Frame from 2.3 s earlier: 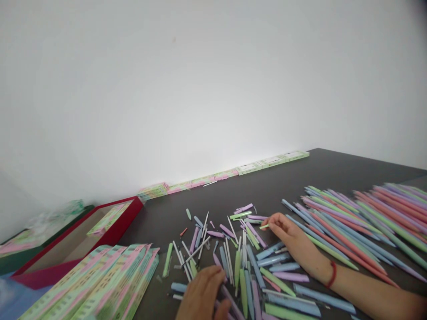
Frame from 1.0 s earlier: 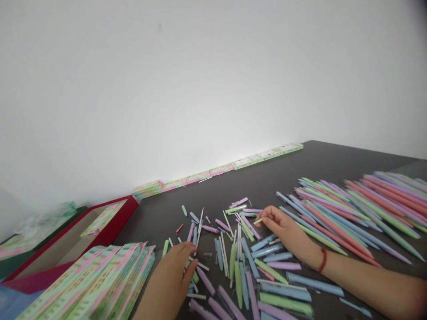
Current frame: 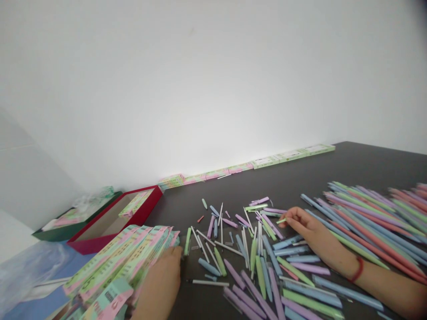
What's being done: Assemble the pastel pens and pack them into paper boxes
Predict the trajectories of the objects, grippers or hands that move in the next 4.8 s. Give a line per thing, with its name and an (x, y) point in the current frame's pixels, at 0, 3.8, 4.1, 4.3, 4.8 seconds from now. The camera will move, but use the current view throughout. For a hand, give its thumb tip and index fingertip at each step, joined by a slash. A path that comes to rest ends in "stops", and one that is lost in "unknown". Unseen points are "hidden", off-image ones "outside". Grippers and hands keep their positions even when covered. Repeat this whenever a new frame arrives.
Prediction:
small green pen plunger: (282, 220) (276, 296) (279, 251) (282, 236) (276, 227)
right hand: (285, 218)/(286, 224) (281, 302)/(284, 301) (285, 252)/(289, 257) (286, 236)/(290, 241) (284, 228)/(285, 231)

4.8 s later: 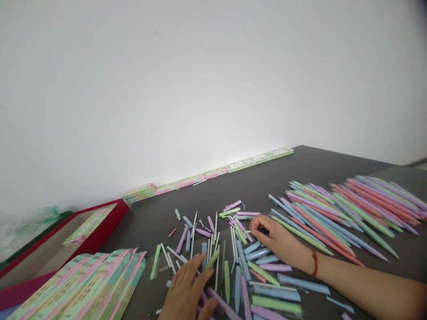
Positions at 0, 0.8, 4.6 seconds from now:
small green pen plunger: (248, 231) (254, 223) (257, 223)
pile of loose pastel pen parts: (223, 265) (226, 256) (226, 256)
small lavender-blue pen plunger: hidden (208, 214) (246, 279)
left hand: (211, 290)/(212, 268) (210, 218)/(208, 219) (244, 289)/(241, 293)
right hand: (254, 232)/(255, 234) (257, 226)/(251, 222) (249, 278)/(241, 281)

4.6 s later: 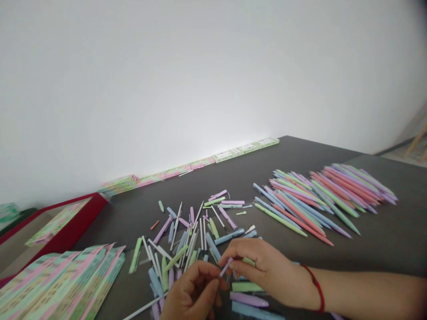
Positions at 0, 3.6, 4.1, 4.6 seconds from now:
pile of loose pastel pen parts: (197, 249) (189, 253) (191, 253) (190, 258)
left hand: (223, 277)/(221, 280) (198, 305)/(188, 269) unknown
right hand: (229, 266)/(221, 269) (236, 267)/(219, 242) (235, 266)/(221, 240) (238, 234)/(229, 214)

